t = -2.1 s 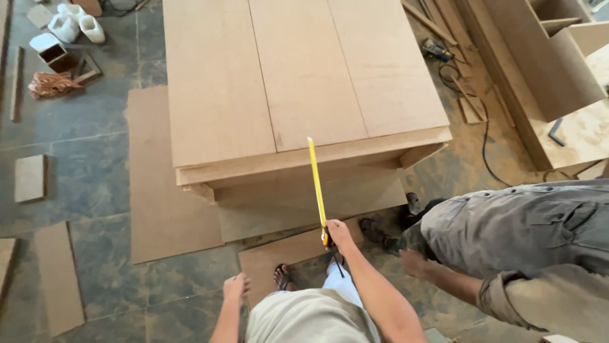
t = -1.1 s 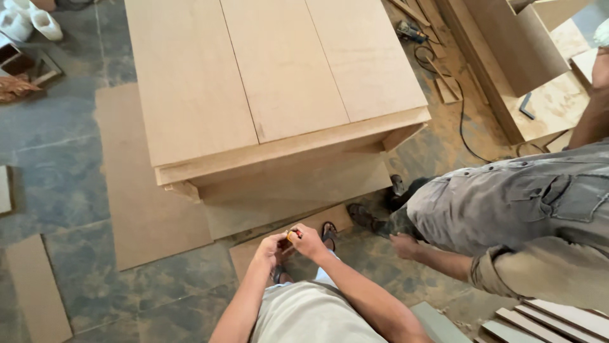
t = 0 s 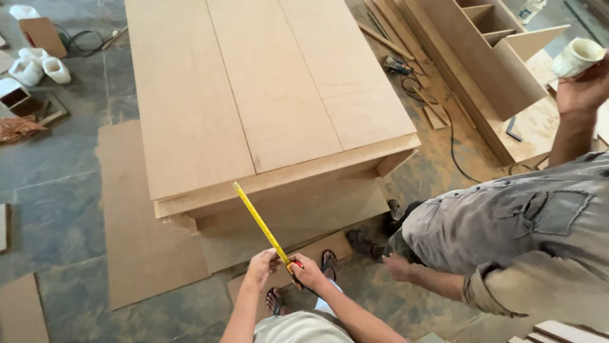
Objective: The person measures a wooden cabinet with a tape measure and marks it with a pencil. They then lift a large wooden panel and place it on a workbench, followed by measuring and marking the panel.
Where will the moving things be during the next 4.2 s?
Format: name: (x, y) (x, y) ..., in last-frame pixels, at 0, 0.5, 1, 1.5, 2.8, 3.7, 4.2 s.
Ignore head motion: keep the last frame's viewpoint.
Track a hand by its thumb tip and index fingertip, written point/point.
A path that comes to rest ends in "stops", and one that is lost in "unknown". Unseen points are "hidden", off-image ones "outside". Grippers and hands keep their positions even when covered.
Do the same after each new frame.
yellow and black tape measure: (293, 271) (289, 273) (341, 220) (353, 204) (295, 186) (309, 204) (296, 202)
red pencil: (299, 264) (295, 271) hidden hidden (305, 179) (312, 204) (301, 200)
left hand: (273, 248)/(278, 249) (258, 235)/(263, 236) (273, 223)/(276, 227) (263, 208)/(265, 214) (286, 187)/(291, 191) (208, 165)/(205, 166) (282, 195)/(285, 197)
right hand: (291, 267)/(288, 264) (288, 271)/(287, 265) (340, 203)/(341, 206) (350, 191)/(349, 197) (300, 178)/(297, 177) (307, 208)/(302, 204) (293, 202)/(291, 200)

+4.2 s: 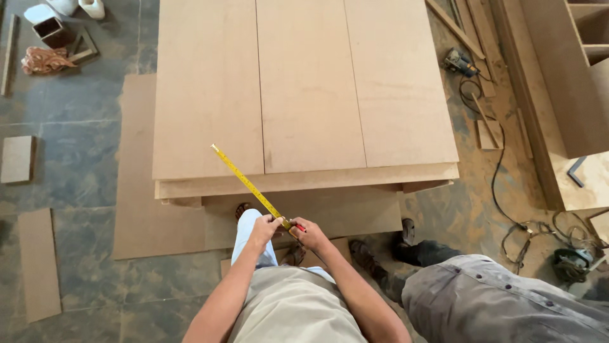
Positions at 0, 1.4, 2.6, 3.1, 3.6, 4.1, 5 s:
yellow and black tape measure: (294, 229) (316, 247) (294, 217) (285, 222) (284, 224) (300, 230) (305, 236)
red pencil: (301, 228) hidden (302, 214) (292, 220) (292, 222) (303, 229) hidden
left hand: (281, 217)/(284, 219) (257, 205)/(261, 208) (263, 212)/(266, 215) (275, 222)/(278, 225) (275, 223)/(279, 219) (228, 185)/(230, 181) (268, 216)/(271, 216)
right hand: (291, 229)/(290, 225) (313, 230)/(309, 237) (289, 215)/(296, 208) (280, 224)/(284, 216) (282, 225)/(284, 217) (296, 231)/(293, 222) (300, 225)/(297, 222)

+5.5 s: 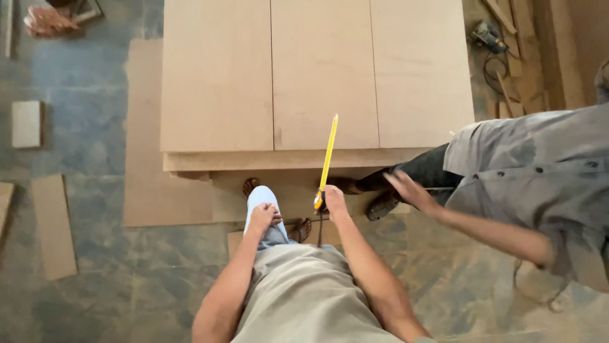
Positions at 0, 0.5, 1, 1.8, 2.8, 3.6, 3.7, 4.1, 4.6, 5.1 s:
yellow and black tape measure: (320, 202) (322, 219) (326, 222) (318, 199) (301, 210) (329, 203) (336, 202) (328, 197) (278, 175) (241, 149)
red pencil: hidden hidden hidden hidden (308, 208) hidden hidden hidden (282, 170) (244, 141)
left hand: (278, 200)/(281, 204) (279, 201)/(282, 205) (281, 199)/(283, 203) (283, 196)/(287, 198) (290, 200)/(296, 203) (288, 189)/(294, 188) (290, 202)/(295, 204) (283, 200)/(287, 202) (270, 176)/(276, 179) (236, 142)/(242, 148)
right hand: (328, 184)/(322, 187) (315, 199)/(311, 201) (318, 202)/(315, 206) (299, 184)/(306, 194) (297, 212)/(298, 206) (329, 185)/(325, 188) (335, 188)/(332, 193) (328, 176)/(324, 179) (272, 167)/(277, 164) (235, 139)/(237, 135)

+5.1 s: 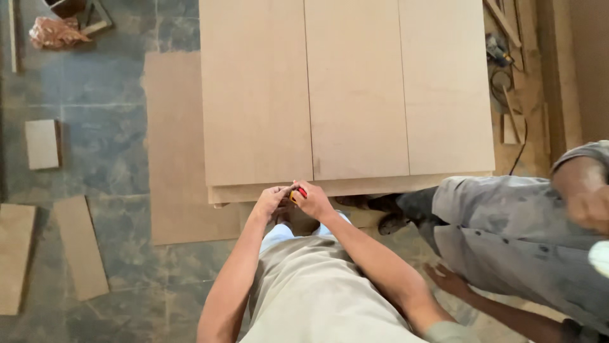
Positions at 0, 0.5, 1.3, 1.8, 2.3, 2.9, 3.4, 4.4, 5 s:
yellow and black tape measure: (296, 195) (321, 174) (338, 191) (318, 167) (305, 163) (323, 176) (369, 181) (349, 190) (241, 304)
red pencil: (303, 191) (328, 173) (344, 188) (325, 166) (313, 162) (329, 174) (378, 178) (345, 180) (225, 306)
left hand: (288, 186)/(291, 190) (284, 160)/(288, 162) (293, 144)/(296, 149) (304, 149)/(310, 153) (282, 138)/(288, 141) (284, 151)/(286, 159) (337, 159)/(335, 166) (343, 192)/(345, 193) (212, 329)/(214, 325)
right hand: (295, 191)/(295, 184) (317, 177)/(319, 173) (334, 182)/(335, 182) (317, 164)/(315, 161) (302, 160)/(302, 158) (320, 171)/(323, 176) (367, 174)/(375, 172) (346, 190)/(342, 186) (242, 312)/(234, 308)

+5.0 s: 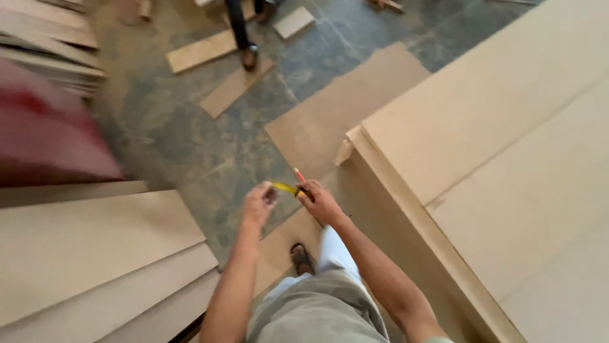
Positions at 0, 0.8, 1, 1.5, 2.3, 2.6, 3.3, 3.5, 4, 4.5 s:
yellow and black tape measure: (303, 194) (268, 2) (266, 19) (256, 6) (267, 10) (273, 11) (278, 9) outside outside (262, 62)
red pencil: (301, 178) outside (258, 9) (253, 7) (261, 11) (267, 13) (279, 7) outside outside (271, 74)
left hand: (267, 184)/(270, 184) (204, 91)/(207, 93) (219, 43)/(225, 49) outside/(242, 7) (242, 8)/(250, 12) (248, 8)/(256, 12) (260, 1)/(267, 4) outside outside (279, 61)/(274, 70)
right hand: (303, 196)/(301, 187) outside (261, 12)/(260, 18) (255, 7)/(255, 12) (265, 10)/(264, 15) (270, 11)/(270, 17) (277, 10)/(276, 12) outside outside (265, 63)/(274, 72)

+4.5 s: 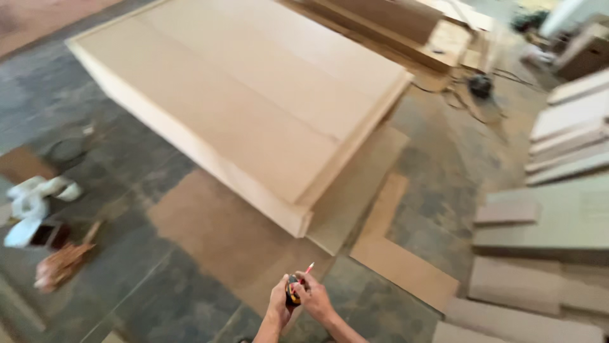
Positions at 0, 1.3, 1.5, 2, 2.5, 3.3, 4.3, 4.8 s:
yellow and black tape measure: (293, 292) (383, 137) (371, 126) (377, 106) (376, 105) (376, 107) (381, 112) (387, 116)
red pencil: (305, 274) (411, 127) (392, 108) (376, 102) (378, 101) (374, 111) (386, 104) (392, 108)
long plywood panel: (266, 67) (266, 67) (266, 67) (266, 67) (314, 106) (302, 99) (310, 101) (315, 107)
left hand: (287, 272)/(298, 274) (377, 128)/(381, 130) (363, 119)/(368, 121) (363, 112)/(369, 116) (339, 131)/(345, 141) (341, 130)/(345, 138) (349, 137)/(353, 143) (357, 142)/(361, 148)
right hand: (297, 284)/(299, 274) (404, 129)/(404, 128) (386, 109)/(386, 113) (371, 102)/(372, 107) (371, 106)/(374, 104) (375, 102)/(375, 103) (376, 103)/(379, 107) (381, 108)/(385, 112)

